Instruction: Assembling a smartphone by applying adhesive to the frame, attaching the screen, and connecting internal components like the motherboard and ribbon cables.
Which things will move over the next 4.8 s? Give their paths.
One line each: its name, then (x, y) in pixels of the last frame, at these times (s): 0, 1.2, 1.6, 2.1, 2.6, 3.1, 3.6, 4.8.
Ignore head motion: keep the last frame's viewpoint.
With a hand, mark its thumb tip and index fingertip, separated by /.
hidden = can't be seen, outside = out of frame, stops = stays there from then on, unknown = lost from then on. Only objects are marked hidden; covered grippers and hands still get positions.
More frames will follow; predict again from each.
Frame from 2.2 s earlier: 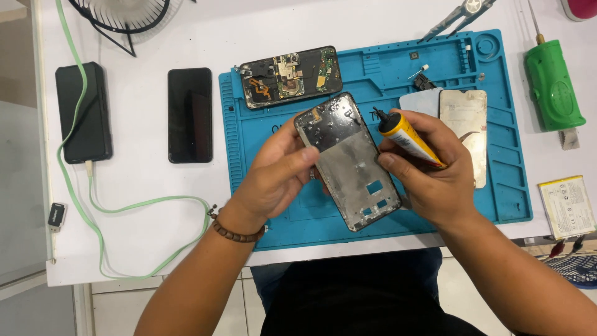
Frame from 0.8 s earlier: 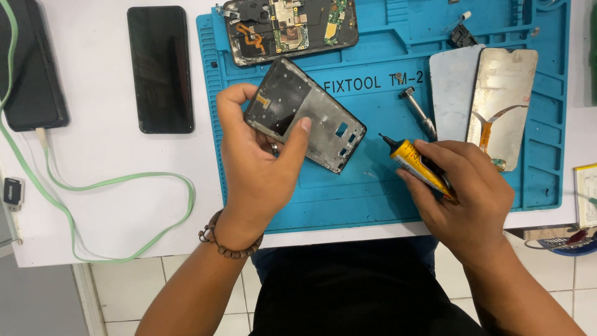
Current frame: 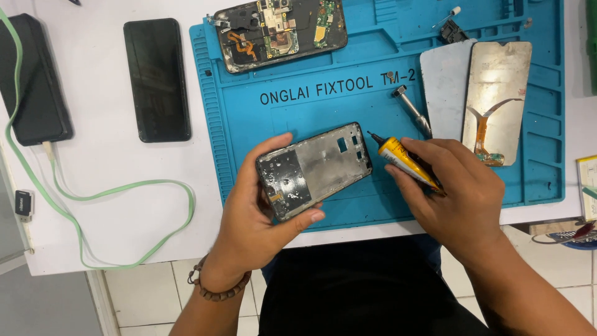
black and silver phone frame: (313, 172) (317, 179) (317, 179) (318, 179) (319, 178) stops
yellow glue tube: (408, 165) (395, 155) (395, 155) (397, 161) (406, 165) (401, 165) (404, 171) (407, 174)
left hand: (321, 215)/(289, 139) (335, 218)/(297, 145) (335, 217)/(297, 146) (337, 216)/(298, 145) (340, 215)/(297, 145) (341, 216)/(298, 146) (341, 215)/(300, 146) (344, 218)/(306, 152)
right hand: (389, 166)/(405, 143) (379, 157)/(390, 133) (380, 158)/(390, 133) (383, 164)/(392, 141) (391, 165)/(403, 144) (385, 166)/(395, 145) (390, 171)/(398, 150) (395, 175)/(403, 155)

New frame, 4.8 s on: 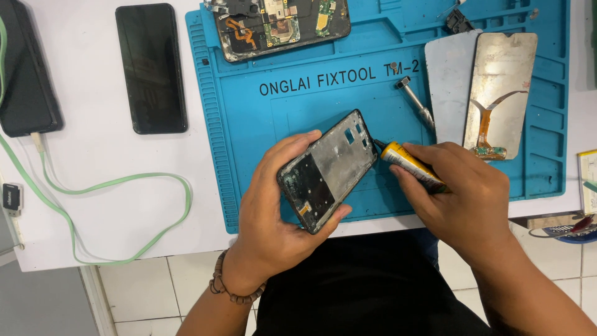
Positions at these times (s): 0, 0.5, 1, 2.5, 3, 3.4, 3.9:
black and silver phone frame: (327, 170) (329, 170) (335, 175) (354, 188) (336, 172) (344, 180) (342, 179)
yellow glue tube: (410, 166) (413, 172) (418, 180) (481, 180) (427, 163) (408, 149) (401, 146)
left hand: (349, 209)/(310, 141) (350, 210)/(311, 142) (356, 215)/(318, 150) (341, 203)/(335, 182) (336, 186)/(308, 127) (341, 178)/(314, 117) (341, 179)/(311, 116)
right hand: (398, 167)/(406, 146) (400, 172)/(407, 152) (403, 181)/(410, 163) (456, 182)/(474, 158) (404, 164)/(424, 141) (386, 149)/(400, 129) (381, 144)/(396, 125)

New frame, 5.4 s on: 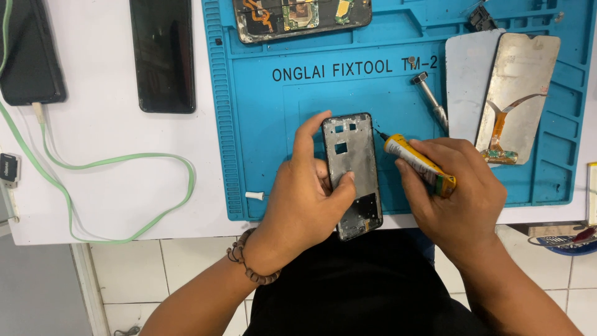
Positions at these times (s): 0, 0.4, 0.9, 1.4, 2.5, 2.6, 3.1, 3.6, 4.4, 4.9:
yellow glue tube: (418, 163) (416, 159) (413, 164) (421, 169) (416, 173) (415, 175) (414, 183) (414, 192) (418, 208) (419, 217)
right hand: (400, 159)/(415, 144) (396, 155)/(411, 139) (393, 161)/(410, 144) (399, 163)/(417, 150) (397, 167)/(412, 154) (396, 169)/(411, 156) (396, 176)/(413, 164) (398, 187)/(412, 174) (402, 201)/(416, 188) (403, 209)/(418, 197)

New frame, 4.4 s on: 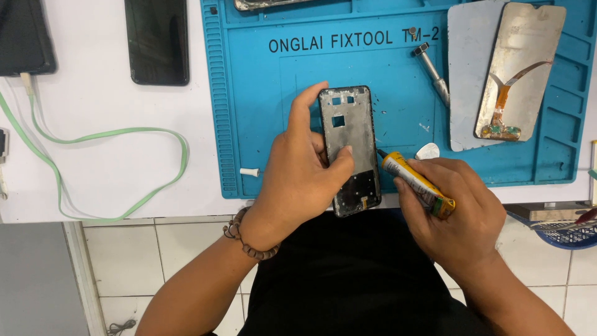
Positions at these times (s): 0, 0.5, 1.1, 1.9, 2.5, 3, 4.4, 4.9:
black and silver phone frame: (350, 150) (350, 150) (350, 151) (350, 151) (338, 111) (339, 107) (341, 111) (341, 113)
yellow glue tube: (417, 184) (418, 193) (421, 204) (423, 218) (435, 190) (421, 173) (419, 182) (420, 195)
left hand: (350, 150)/(326, 83) (349, 151)/(324, 83) (348, 151)/(324, 84) (348, 151)/(324, 83) (335, 116)/(306, 45) (334, 110)/(305, 41) (337, 116)/(307, 46) (339, 120)/(306, 50)
right hand: (400, 177)/(415, 163) (401, 186)/(417, 173) (402, 198)/(418, 185) (405, 213)/(422, 199) (414, 182)/(430, 169) (398, 166)/(417, 153) (401, 175)/(416, 164) (401, 187)/(417, 175)

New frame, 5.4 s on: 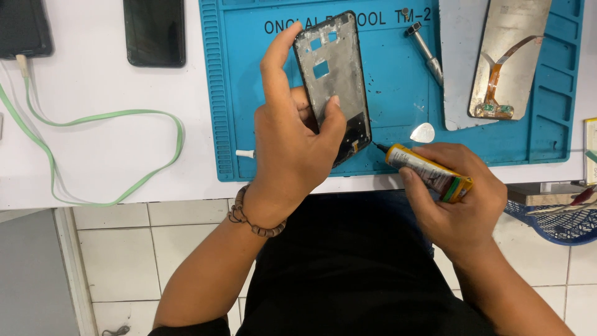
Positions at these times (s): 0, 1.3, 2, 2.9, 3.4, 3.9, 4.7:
black and silver phone frame: (334, 89) (340, 87) (340, 87) (344, 74) (350, 85) stops
yellow glue tube: (426, 173) (422, 161) (430, 158) (493, 157) (499, 156) (480, 157) (407, 174)
small white glue cap: (245, 153) (245, 153) (245, 153) (245, 153) (245, 153) (245, 153) (336, 168)
left hand: (331, 99)/(295, 29) (334, 103)/(302, 33) (334, 102)/(303, 34) (330, 73)/(390, 7) (364, 76)/(419, 7) (259, 162)/(259, 140) (343, 177)/(354, 163)
right hand: (405, 165)/(419, 154) (405, 160)/(426, 145) (411, 156)/(432, 143) (503, 165)/(505, 148) (527, 174)/(519, 153) (513, 176)/(481, 136) (387, 184)/(388, 148)

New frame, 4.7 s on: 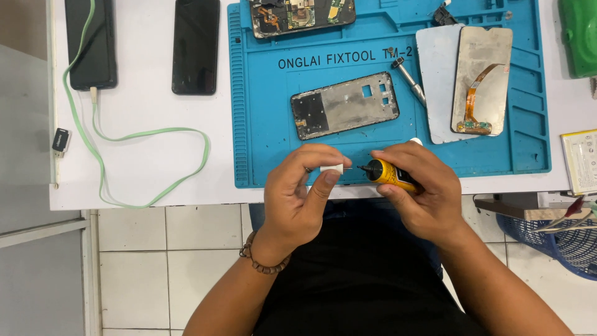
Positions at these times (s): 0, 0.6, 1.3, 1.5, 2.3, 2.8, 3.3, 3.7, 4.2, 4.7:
yellow glue tube: (393, 175) (393, 177) (392, 178) (392, 179) (382, 191) (385, 187) (387, 188) (386, 188) (388, 188) (569, 74)
small white glue cap: (332, 169) (335, 172) (336, 173) (336, 173) (351, 188) (354, 183) (355, 186) (354, 185) (350, 187) (565, 31)
left hand: (334, 169)/(343, 160) (340, 170)/(347, 165) (346, 170)/(350, 165) (347, 170)/(349, 169) (341, 188)/(342, 175) (283, 137)/(285, 141) (236, 215)/(225, 234) (254, 163)/(251, 160) (266, 144)/(263, 149) (236, 258)/(233, 240)
right hand: (376, 183)/(376, 154) (376, 184)/(378, 155) (375, 186)/(375, 157) (374, 186)/(375, 157) (361, 198)/(362, 169) (366, 194)/(369, 166) (370, 199)/(372, 167) (367, 196)/(368, 167) (368, 196)/(368, 166) (558, 82)/(596, 44)

